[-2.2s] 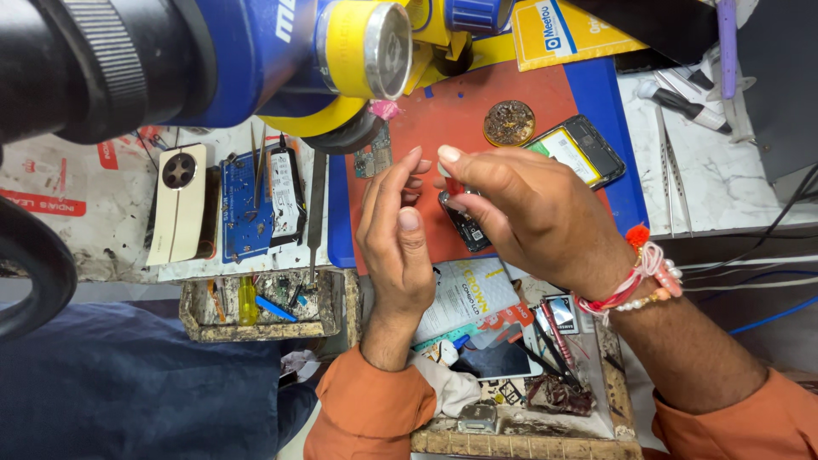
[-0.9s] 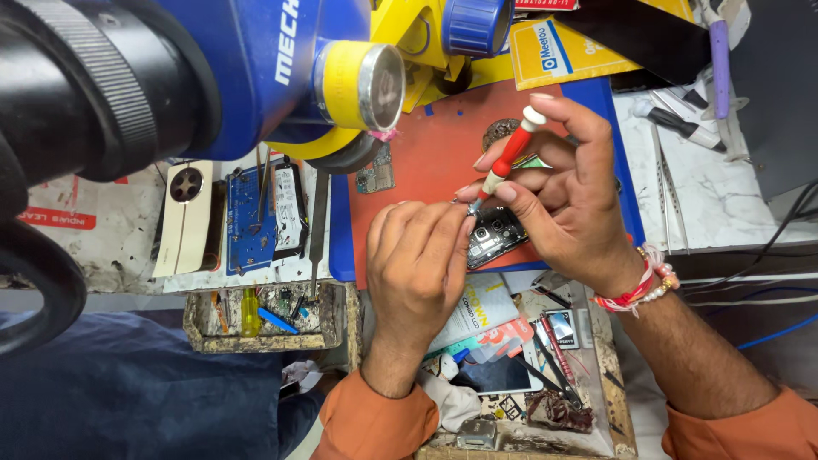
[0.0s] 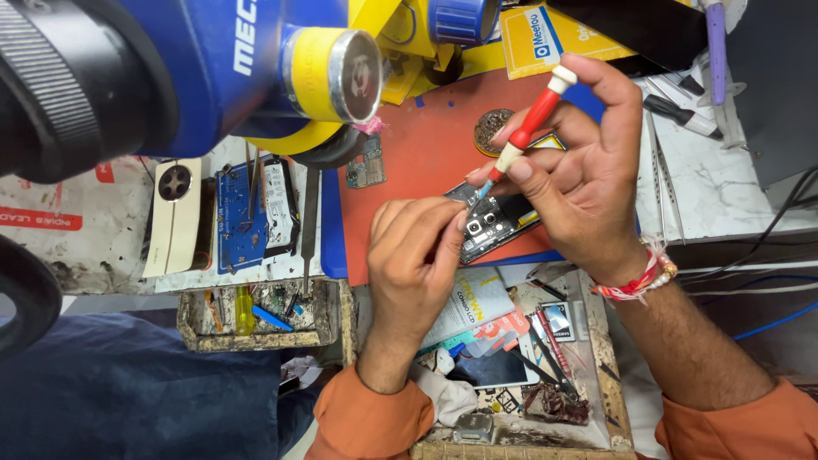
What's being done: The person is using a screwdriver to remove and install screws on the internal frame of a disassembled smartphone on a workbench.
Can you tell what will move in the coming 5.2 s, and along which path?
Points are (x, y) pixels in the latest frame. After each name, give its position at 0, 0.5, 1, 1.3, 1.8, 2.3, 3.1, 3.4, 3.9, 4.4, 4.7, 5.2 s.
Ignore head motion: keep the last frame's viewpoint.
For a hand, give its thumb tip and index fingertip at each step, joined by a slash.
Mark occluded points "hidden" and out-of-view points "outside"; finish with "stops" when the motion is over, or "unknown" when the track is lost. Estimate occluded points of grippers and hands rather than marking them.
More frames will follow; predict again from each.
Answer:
red and white screwdriver: (521, 137) (529, 135) (525, 137) (532, 143) (526, 142) (525, 154) (467, 205) (462, 209) (446, 221) (447, 230) (447, 223) (463, 234)
left hand: (463, 214)/(458, 210) (464, 218)/(456, 213) (461, 218)/(454, 213) (458, 217)/(451, 207) (461, 223)/(452, 204) (447, 224)/(439, 193) (429, 204)/(427, 187) stops
right hand: (510, 158)/(572, 62) (518, 151)/(581, 71) (511, 155)/(571, 57) (517, 153)/(577, 80) (516, 154)/(572, 73) (509, 176)/(587, 90) (468, 234)/(471, 167) (465, 238)/(465, 171) (465, 249)/(459, 217) (452, 257)/(447, 228) (482, 240)/(453, 219) (456, 252)/(453, 225)

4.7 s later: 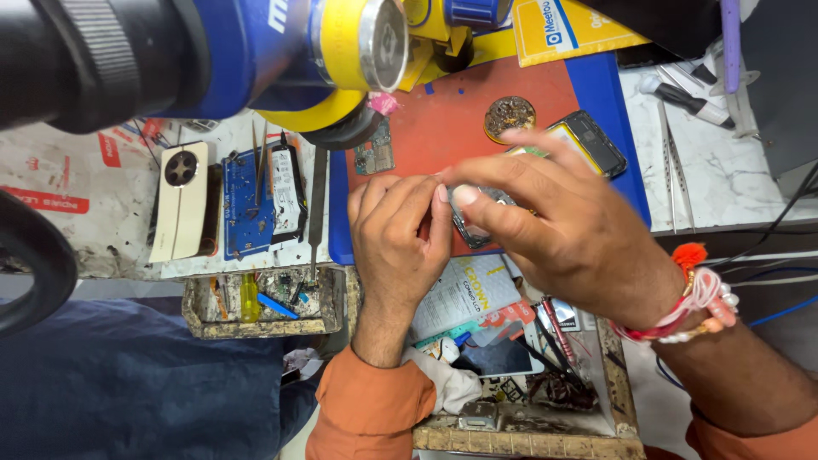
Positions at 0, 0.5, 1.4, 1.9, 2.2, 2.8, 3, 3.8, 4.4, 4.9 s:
red and white screwdriver: (463, 204) (480, 215) (594, 26) (622, 74) (584, 120) (551, 149) (550, 149) (560, 148) (560, 160) (646, 86)
disassembled black smartphone: (537, 175) (537, 175) (524, 176) (525, 181) (520, 184) (512, 188) stops
left hand: (441, 189)/(439, 178) (440, 192)/(439, 177) (513, 244)/(457, 141) (481, 241)/(437, 134) (476, 216)/(450, 150) (480, 202)/(475, 189) (476, 198)/(470, 197) (476, 202)/(473, 197) (483, 209)/(481, 199) (532, 223)/(492, 152)
right hand: (496, 223)/(471, 199) (470, 235)/(473, 203) (580, 38)/outside (616, 74)/(687, 20) (575, 125)/(619, 69) (547, 159)/(583, 102) (547, 160)/(581, 102) (554, 159)/(597, 97) (543, 178)/(613, 112) (604, 123)/(729, 49)

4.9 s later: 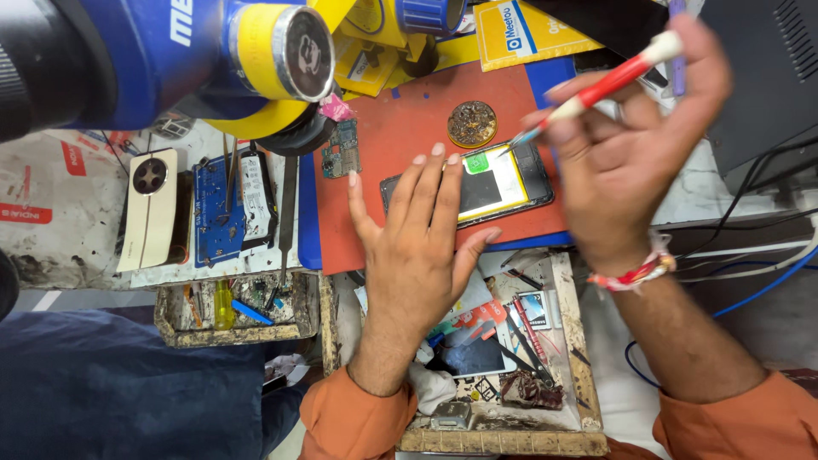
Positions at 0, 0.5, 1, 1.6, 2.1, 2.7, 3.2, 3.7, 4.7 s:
red and white screwdriver: (591, 96) (615, 101) (577, 139) (561, 149) (574, 143) (568, 144) (561, 149) (548, 159) (549, 160)
disassembled black smartphone: (469, 190) (475, 189) (461, 189) (451, 191) stops
left hand: (493, 229)/(448, 162) (466, 236)/(412, 152) (443, 232)/(417, 150) (517, 248)/(521, 203) (519, 248)/(526, 209) (518, 247)/(526, 213) (517, 248)/(528, 212) (516, 243)/(525, 208) (510, 249)/(520, 211)
right hand: (555, 131)/(663, 59) (585, 128)/(695, 50) (562, 161)/(632, 73) (549, 174)/(596, 87) (555, 169)/(618, 87) (554, 170)/(606, 86) (543, 176)/(584, 101) (544, 184)/(565, 141) (528, 180)/(547, 131)

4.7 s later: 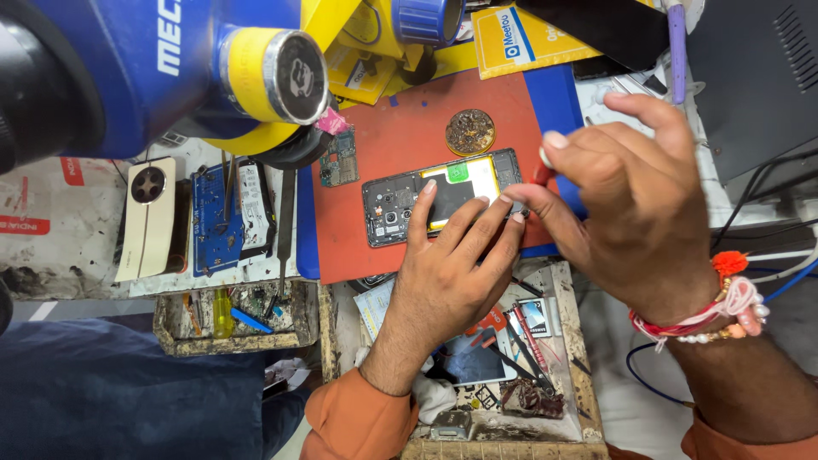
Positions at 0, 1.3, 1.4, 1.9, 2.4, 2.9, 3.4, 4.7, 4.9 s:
red and white screwdriver: (543, 170) (530, 179) (528, 180) (539, 181) (530, 189) (582, 173) (543, 201) (526, 174) (520, 179)
left hand: (506, 256)/(515, 219) (508, 262)/(518, 226) (510, 260)/(513, 225) (493, 246)/(485, 233) (484, 247)/(483, 239) (477, 246)/(479, 226) (484, 250)/(480, 241) (507, 259)/(496, 225) (507, 260)/(502, 226)
right hand: (522, 189)/(540, 142) (529, 203)/(542, 144) (527, 200)/(539, 142) (505, 207)/(580, 140) (499, 214)/(567, 141) (554, 181)/(658, 128) (515, 219)/(594, 158) (512, 193)/(548, 131) (513, 200)/(545, 148)

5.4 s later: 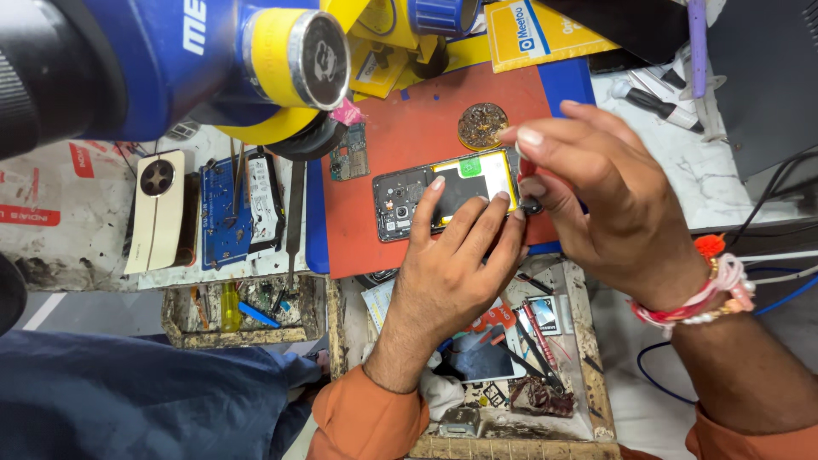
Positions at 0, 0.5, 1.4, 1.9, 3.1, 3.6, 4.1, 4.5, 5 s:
red and white screwdriver: (527, 166) (535, 167) (537, 173) (539, 170) (533, 170) (571, 170) (566, 169) (535, 215) (574, 98)
left hand: (514, 244)/(512, 211) (516, 246)/(512, 214) (514, 245)/(514, 215) (516, 246)/(516, 215) (487, 230)/(481, 218) (492, 235)/(490, 224) (493, 237)/(488, 231) (489, 236)/(488, 226) (517, 243)/(505, 201)
right hand: (517, 189)/(539, 145) (527, 183)/(550, 147) (523, 188)/(546, 151) (528, 190)/(557, 151) (513, 193)/(569, 129) (540, 186)/(633, 121) (544, 187)/(626, 114) (515, 226)/(574, 187) (560, 112)/(633, 41)

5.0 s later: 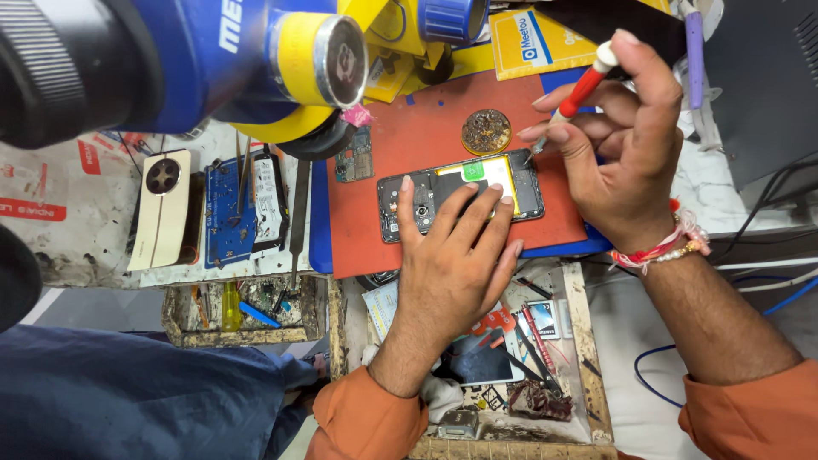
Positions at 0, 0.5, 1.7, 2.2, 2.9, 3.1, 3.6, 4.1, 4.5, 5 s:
red and white screwdriver: (573, 102) (541, 120) (530, 118) (498, 126) (510, 132) (527, 129) (508, 175) (535, 150) (543, 149) (543, 152)
left hand: (516, 245)/(504, 203) (516, 246)/(507, 200) (514, 242)/(504, 198) (514, 245)/(504, 201) (514, 245)/(504, 200) (507, 236)/(490, 199) (484, 228)/(477, 217) (469, 225)/(457, 232) (481, 230)/(477, 221) (480, 228)/(477, 226)
right hand: (559, 116)/(630, 47) (525, 144)/(572, 77) (513, 129)/(529, 92) (504, 145)/(501, 110) (511, 154)/(520, 104) (517, 144)/(552, 93) (508, 187)/(536, 135) (533, 158)/(580, 99) (543, 152)/(599, 97) (533, 159)/(595, 108)

